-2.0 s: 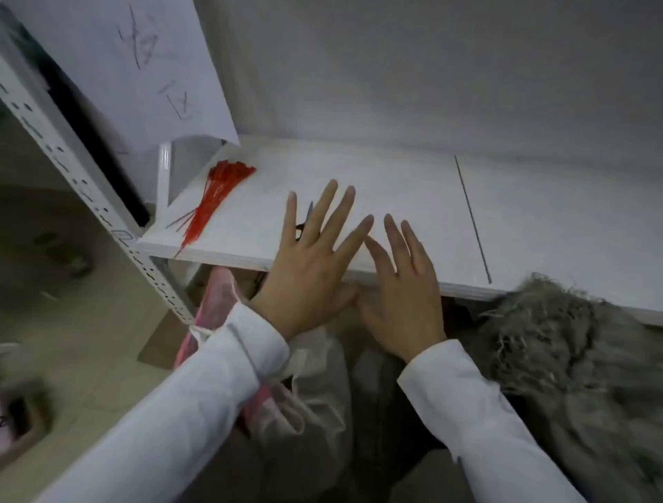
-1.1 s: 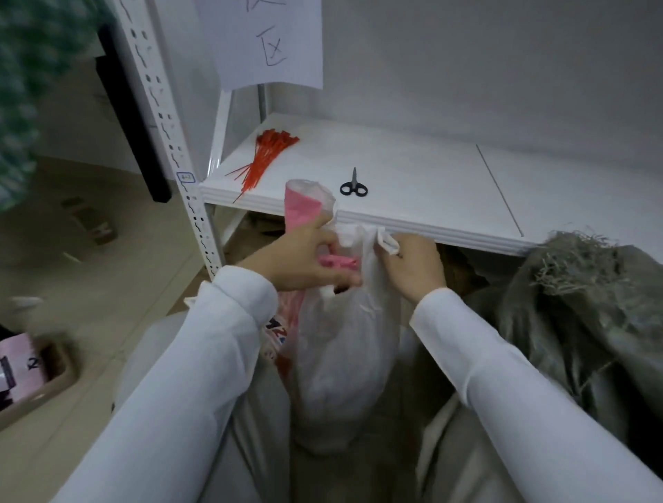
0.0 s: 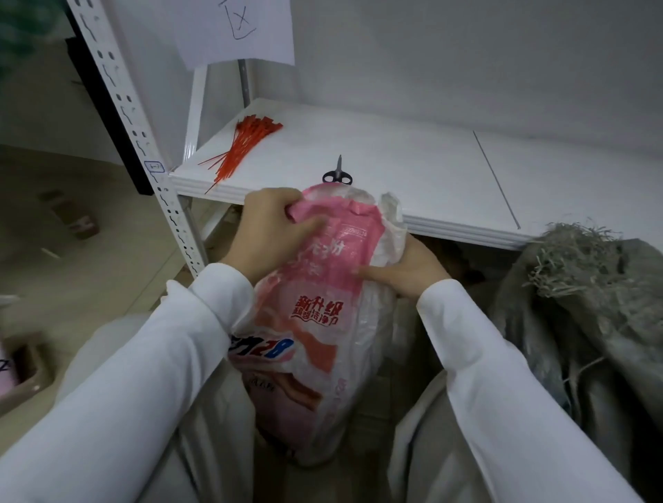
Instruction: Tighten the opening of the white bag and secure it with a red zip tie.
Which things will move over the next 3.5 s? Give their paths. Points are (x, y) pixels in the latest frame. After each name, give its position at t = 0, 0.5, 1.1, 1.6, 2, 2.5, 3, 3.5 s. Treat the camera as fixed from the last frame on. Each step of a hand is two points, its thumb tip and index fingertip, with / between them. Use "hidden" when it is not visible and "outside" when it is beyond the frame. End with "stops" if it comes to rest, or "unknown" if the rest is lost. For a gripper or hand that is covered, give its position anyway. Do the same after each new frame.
white and pink woven bag: (321, 322) (335, 305) (350, 297) (342, 307) (336, 304) (338, 309) (335, 303) (357, 297)
left hand: (326, 213)/(307, 225) (284, 235)/(269, 190) (314, 226)/(304, 231) (353, 266)/(342, 245) (338, 310)/(340, 268) (336, 243)/(326, 234) (335, 227)/(341, 233) (370, 286)/(353, 213)
right hand: (344, 268)/(366, 240) (420, 221)/(412, 222) (422, 248)/(425, 233) (376, 268)/(384, 263) (374, 259)/(366, 254) (368, 215)/(368, 221) (334, 270)/(339, 236) (385, 195)/(390, 201)

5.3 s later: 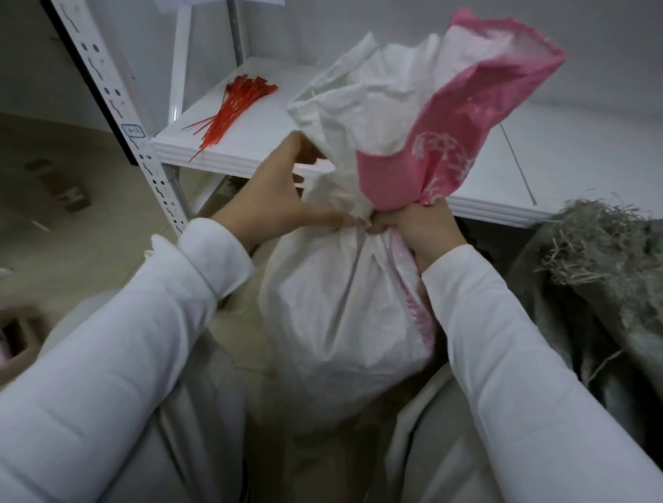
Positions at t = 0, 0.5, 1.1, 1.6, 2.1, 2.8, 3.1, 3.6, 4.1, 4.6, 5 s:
white and pink woven bag: (352, 275) (355, 283) (352, 294) (365, 287) (343, 289) (340, 274) (339, 276) (331, 297) (331, 291) (353, 311) (356, 304)
left hand: (368, 220)/(345, 150) (374, 227)/(366, 182) (399, 284)/(387, 222) (383, 227)/(354, 209) (365, 191)/(345, 206) (389, 192)/(366, 203) (373, 193)/(357, 200) (358, 205)/(345, 211) (365, 205)/(352, 214) (384, 230)/(361, 227) (372, 225)/(353, 229)
right hand: (365, 232)/(377, 205) (367, 228)/(377, 204) (351, 175)/(354, 183) (356, 180)/(350, 174) (311, 271)/(365, 218) (379, 226)/(360, 218) (383, 220)/(366, 197) (323, 273)/(387, 207) (337, 256)/(354, 223) (373, 243)/(367, 241) (369, 242)/(362, 246)

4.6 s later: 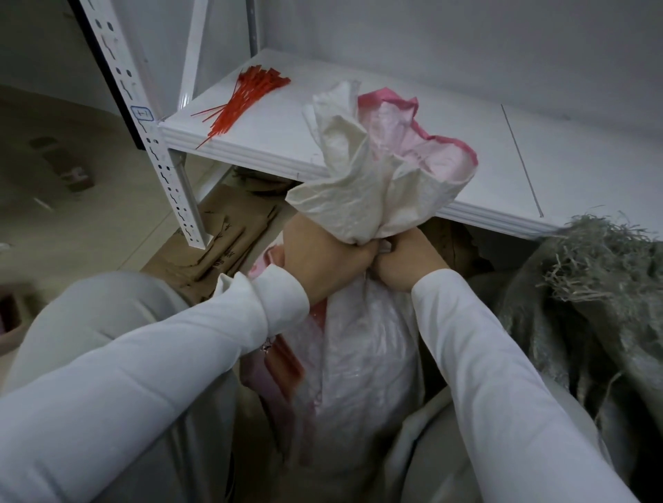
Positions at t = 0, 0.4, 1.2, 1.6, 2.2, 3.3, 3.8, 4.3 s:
white and pink woven bag: (352, 311) (356, 304) (346, 283) (330, 309) (346, 303) (358, 297) (343, 301) (336, 323)
left hand: (390, 230)/(366, 226) (378, 225)/(358, 228) (355, 194)/(340, 196) (358, 198)/(342, 205) (386, 204)/(371, 198) (372, 231)/(359, 205) (368, 233)/(355, 206) (341, 252)/(330, 208)
right hand: (377, 244)/(370, 242) (373, 242)/(365, 246) (396, 217)/(399, 199) (309, 269)/(367, 211) (376, 214)/(379, 214) (367, 238)/(354, 223) (353, 247)/(370, 197) (343, 284)/(345, 256)

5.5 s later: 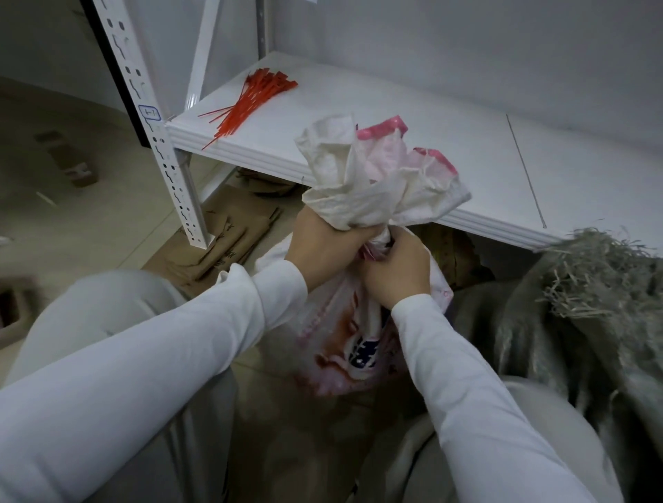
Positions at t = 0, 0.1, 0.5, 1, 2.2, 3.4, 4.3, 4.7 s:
white and pink woven bag: (347, 301) (343, 307) (348, 312) (340, 323) (328, 356) (327, 345) (314, 314) (307, 305)
left hand: (386, 224)/(368, 197) (385, 231)/(376, 218) (390, 239)/(366, 230) (355, 207)/(340, 229) (363, 288)/(341, 261) (365, 299)/(360, 259) (274, 147)/(272, 141) (239, 145)/(238, 135)
right hand: (360, 254)/(367, 242) (369, 253)/(366, 246) (374, 250)/(373, 259) (370, 248)/(371, 225) (346, 263)/(363, 256) (341, 254)/(357, 240) (330, 226)/(349, 211) (320, 218)/(337, 208)

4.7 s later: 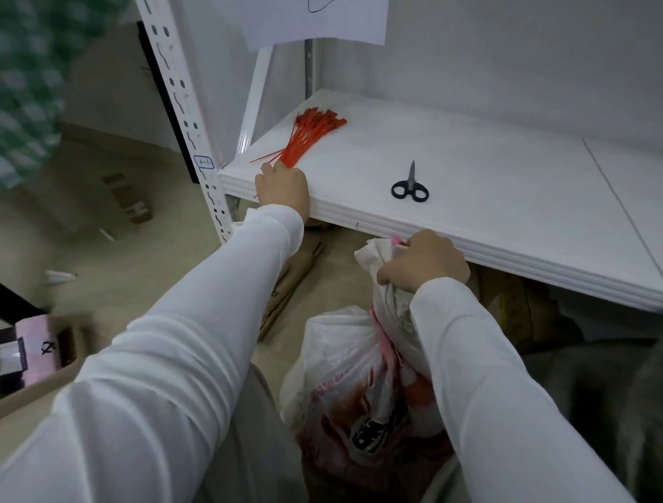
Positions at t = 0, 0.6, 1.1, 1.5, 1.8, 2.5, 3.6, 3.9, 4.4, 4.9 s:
white and pink woven bag: (368, 379) (365, 379) (364, 378) (365, 379) (365, 378) (370, 375) (391, 412) (395, 425) (405, 442) (403, 443)
red zip tie: hidden hidden hidden hidden hidden hidden (488, 231) (470, 256) (419, 280) (381, 316)
left hand: (290, 192)/(289, 181) (274, 179)/(274, 175) (296, 174)/(296, 180) (303, 163)/(300, 168) (299, 175)/(290, 169) (341, 163)/(335, 168) (408, 223)/(420, 222) (391, 247)/(411, 253) (372, 262)/(391, 269) (355, 292)/(367, 308)
right hand: (381, 275)/(399, 262) (375, 277)/(395, 261) (376, 278)/(396, 264) (376, 277)/(397, 264) (375, 279)/(396, 263) (374, 276)/(395, 262) (410, 302)/(473, 228) (416, 312)/(461, 272) (427, 340)/(484, 248) (424, 345)/(463, 267)

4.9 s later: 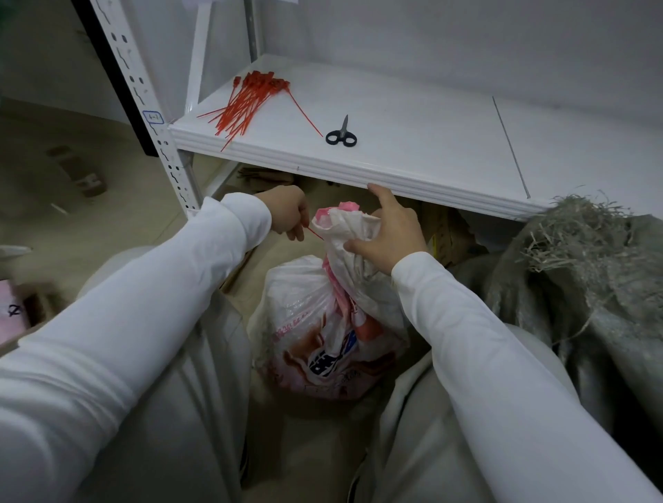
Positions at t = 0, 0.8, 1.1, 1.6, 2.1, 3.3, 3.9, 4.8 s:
red zip tie: (316, 233) (324, 267) (336, 266) (357, 264) (377, 262) (376, 237) (354, 204) (357, 215)
left hand: (293, 215)/(304, 228) (310, 273)/(326, 271) (326, 264)/(323, 274) (384, 273)/(351, 274) (349, 249)/(350, 255) (338, 233)/(332, 259) (341, 227)/(344, 237) (335, 230)/(339, 245)
right hand: (343, 243)/(370, 184) (353, 238)/(372, 237) (359, 231)/(375, 234) (360, 229)/(375, 229) (380, 231)/(375, 238) (363, 256)/(369, 263) (332, 256)/(349, 243) (341, 260)/(355, 258)

